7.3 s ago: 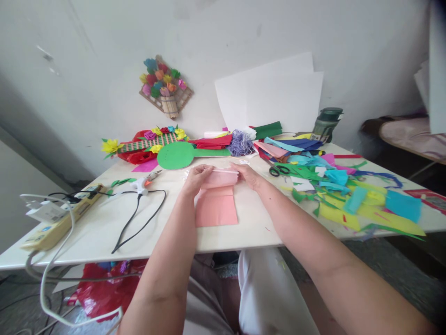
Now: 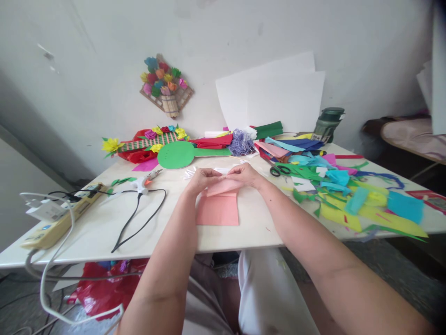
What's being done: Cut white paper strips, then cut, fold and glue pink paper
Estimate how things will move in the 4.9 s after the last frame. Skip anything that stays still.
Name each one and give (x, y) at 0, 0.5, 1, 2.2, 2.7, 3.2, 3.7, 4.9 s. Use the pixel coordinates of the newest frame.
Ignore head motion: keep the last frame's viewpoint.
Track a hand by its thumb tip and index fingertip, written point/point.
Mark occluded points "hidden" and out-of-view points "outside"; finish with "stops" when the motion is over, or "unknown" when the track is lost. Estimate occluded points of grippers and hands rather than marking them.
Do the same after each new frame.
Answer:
left hand: (223, 179)/(222, 176) (224, 177)/(222, 175) (221, 176)/(221, 172) (219, 172)/(214, 164) (220, 171)/(216, 169) (220, 171)/(217, 170) (217, 169)/(214, 168) (219, 173)/(217, 171)
right hand: (226, 178)/(226, 178) (227, 175)/(225, 172) (227, 174)/(227, 172) (227, 172)/(229, 170) (226, 173)/(226, 166) (232, 176)/(225, 161) (236, 159)/(231, 161) (227, 173)/(226, 172)

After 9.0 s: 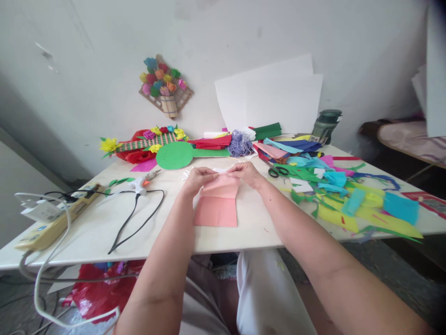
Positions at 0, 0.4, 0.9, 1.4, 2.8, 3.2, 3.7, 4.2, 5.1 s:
left hand: (219, 176)/(217, 175) (219, 174)/(216, 174) (219, 174)/(216, 178) (218, 175)/(216, 179) (218, 176)/(216, 174) (219, 176)/(217, 173) (218, 175)/(217, 173) (218, 175)/(216, 170) (216, 172)/(214, 164)
right hand: (227, 175)/(226, 173) (226, 175)/(226, 171) (227, 174)/(224, 172) (228, 175)/(225, 172) (227, 176)/(225, 173) (226, 174)/(225, 171) (226, 175)/(226, 172) (226, 174)/(226, 169) (234, 160)/(226, 165)

